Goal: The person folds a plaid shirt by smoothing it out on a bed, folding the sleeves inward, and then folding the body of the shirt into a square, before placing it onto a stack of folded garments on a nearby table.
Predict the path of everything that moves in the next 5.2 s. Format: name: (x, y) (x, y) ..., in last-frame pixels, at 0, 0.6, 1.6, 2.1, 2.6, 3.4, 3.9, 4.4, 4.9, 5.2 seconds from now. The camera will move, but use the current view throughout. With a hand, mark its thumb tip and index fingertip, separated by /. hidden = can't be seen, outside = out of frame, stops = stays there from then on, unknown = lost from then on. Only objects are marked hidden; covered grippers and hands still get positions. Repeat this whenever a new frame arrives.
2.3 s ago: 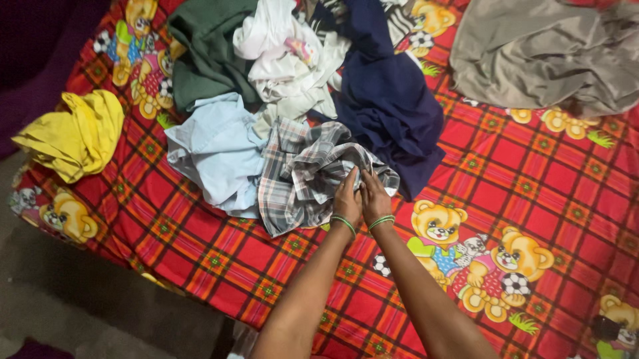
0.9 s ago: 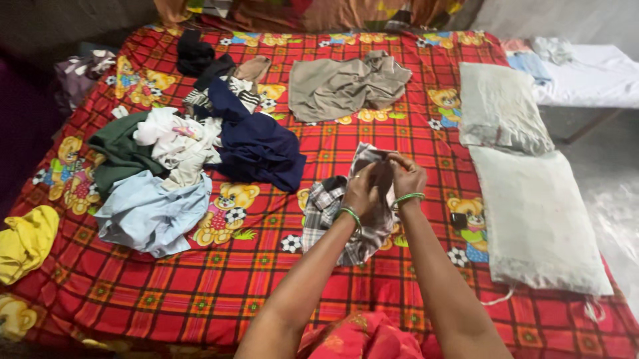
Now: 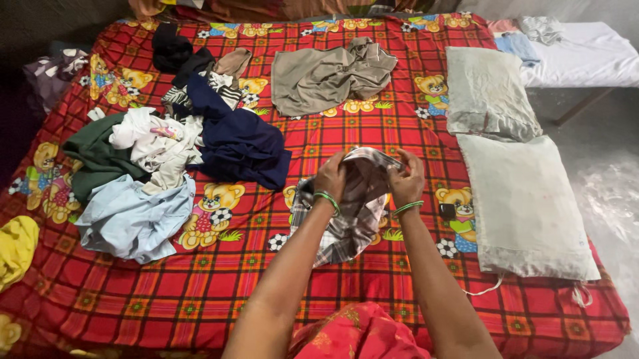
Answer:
grey plaid shirt: (351, 207) (349, 203) (364, 161) (479, 79) (383, 174) (329, 203) (326, 207) (330, 218) (329, 217) (326, 209)
left hand: (343, 163)/(343, 151) (352, 154)/(357, 142) (343, 115)/(345, 116) (386, 48)/(390, 43) (297, 161)/(298, 160) (260, 210)/(266, 201) (301, 227)/(311, 217) (306, 260)/(311, 262) (299, 203)/(299, 207) (284, 172)/(284, 172)
right hand: (392, 169)/(399, 152) (393, 148)/(389, 132) (466, 111)/(467, 99) (558, 32)/(567, 9) (349, 215)/(344, 200) (306, 254)/(301, 248) (377, 233)/(376, 226) (388, 281)/(390, 285) (368, 187)/(367, 190) (363, 160)/(363, 160)

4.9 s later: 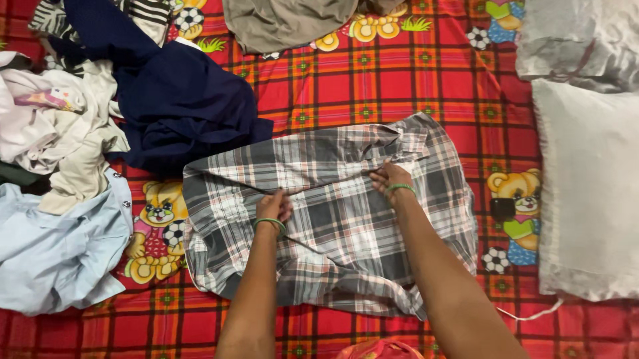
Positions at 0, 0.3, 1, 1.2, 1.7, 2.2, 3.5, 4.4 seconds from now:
grey plaid shirt: (329, 214) (326, 215) (326, 195) (324, 194) (324, 194) (326, 204) (337, 211) (337, 211)
left hand: (281, 192)/(282, 197) (250, 153)/(250, 149) (298, 183)/(290, 163) (257, 178)/(242, 157) (281, 186)/(270, 167) (281, 241)/(260, 227) (307, 269)/(302, 246) (323, 233)/(320, 212)
right hand: (387, 162)/(384, 165) (381, 119)/(380, 117) (335, 170)/(331, 148) (380, 149)/(386, 130) (367, 182)/(373, 163) (423, 235)/(441, 221) (319, 282)/(307, 255) (322, 251)/(315, 223)

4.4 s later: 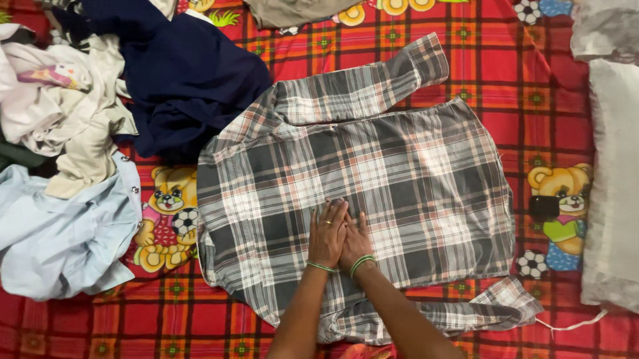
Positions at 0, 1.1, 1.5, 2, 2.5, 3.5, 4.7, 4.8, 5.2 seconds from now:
grey plaid shirt: (354, 199) (354, 199) (354, 199) (354, 199) (354, 199) (357, 203) (367, 230) (366, 226) (366, 217)
left hand: (341, 222)/(339, 201) (343, 185)/(342, 162) (298, 165)/(283, 142) (278, 169)/(259, 149) (331, 245)/(320, 222) (281, 299)/(263, 284) (342, 317)/(322, 285) (326, 313)/(317, 288) (242, 257)/(245, 255)
right hand: (340, 240)/(333, 211) (347, 188)/(337, 164) (421, 133)/(429, 113) (428, 143)/(439, 122) (400, 233)/(404, 212) (483, 294)/(495, 271) (509, 195)/(496, 192) (506, 179)/(494, 179) (526, 120)/(507, 98)

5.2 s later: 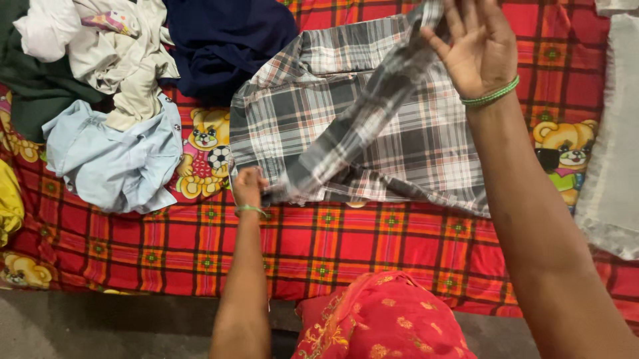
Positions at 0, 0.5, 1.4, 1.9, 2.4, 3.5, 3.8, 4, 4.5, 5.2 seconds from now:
grey plaid shirt: (364, 130) (359, 131) (368, 124) (369, 127) (371, 119) (366, 124) (366, 124) (366, 124) (369, 128) (377, 131)
left hand: (259, 170)/(262, 170) (284, 185)/(276, 164) (266, 155)/(260, 147) (319, 133)/(318, 131) (337, 144)/(339, 121) (299, 170)/(287, 150) (309, 171)/(298, 151) (314, 181)/(307, 161) (263, 187)/(252, 172) (250, 156)/(249, 154)
right hand: (488, 7)/outside (492, 149)/(490, 138) (510, 154)/(513, 151) (476, 162)/(478, 157) (428, 155)/(424, 138) (474, 154)/(498, 138) (463, 154)/(485, 141) (367, 176)/(372, 155) (311, 181)/(309, 163) (312, 181)/(309, 164)

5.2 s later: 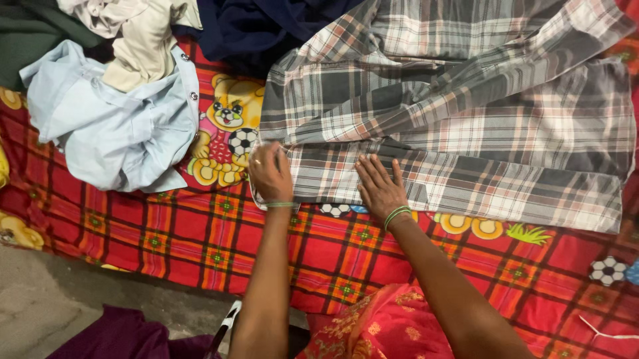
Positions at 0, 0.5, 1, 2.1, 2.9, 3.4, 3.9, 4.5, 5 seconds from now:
grey plaid shirt: (447, 125) (426, 128) (426, 128) (426, 128) (424, 115) (422, 110) (417, 126) (418, 125) (416, 170)
left hand: (285, 151)/(283, 147) (372, 176)/(364, 149) (372, 171)/(356, 145) (375, 163)/(361, 139) (377, 167)/(365, 142) (408, 191)/(409, 181) (379, 62)/(377, 42) (359, 28)/(357, 10) (318, 150)/(329, 148)
right hand: (359, 186)/(357, 163) (411, 186)/(418, 162) (571, 178)/(605, 166) (586, 166)/(619, 149) (472, 77)/(476, 67) (420, 170)/(420, 168) (502, 58)/(500, 36) outside (451, 257)/(436, 251)

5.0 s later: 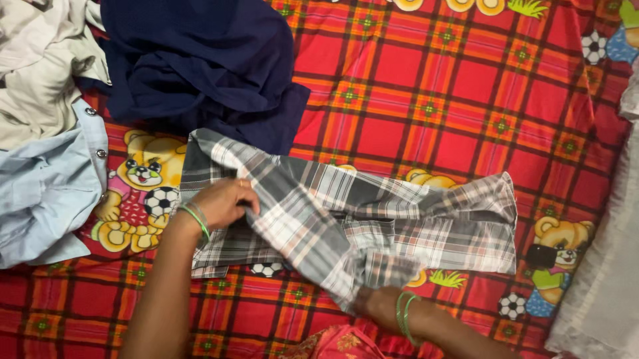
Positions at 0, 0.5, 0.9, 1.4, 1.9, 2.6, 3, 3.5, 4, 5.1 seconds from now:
left hand: (244, 213)/(254, 211) (264, 207)/(266, 204) (310, 203)/(314, 187) (337, 195)/(345, 192) (368, 206)/(375, 205) (363, 192)/(360, 166) (296, 168)/(269, 144) (250, 167)/(222, 145) (264, 175)/(236, 152) (231, 172)/(209, 145)
right hand: (373, 316)/(360, 309) (405, 217)/(390, 197) (466, 196)/(461, 194) (460, 238)/(452, 229) (373, 258)/(385, 235) (366, 195)/(373, 172) (443, 196)/(467, 182) (492, 206)/(517, 196) (472, 198)/(499, 188) (463, 197)/(486, 186)

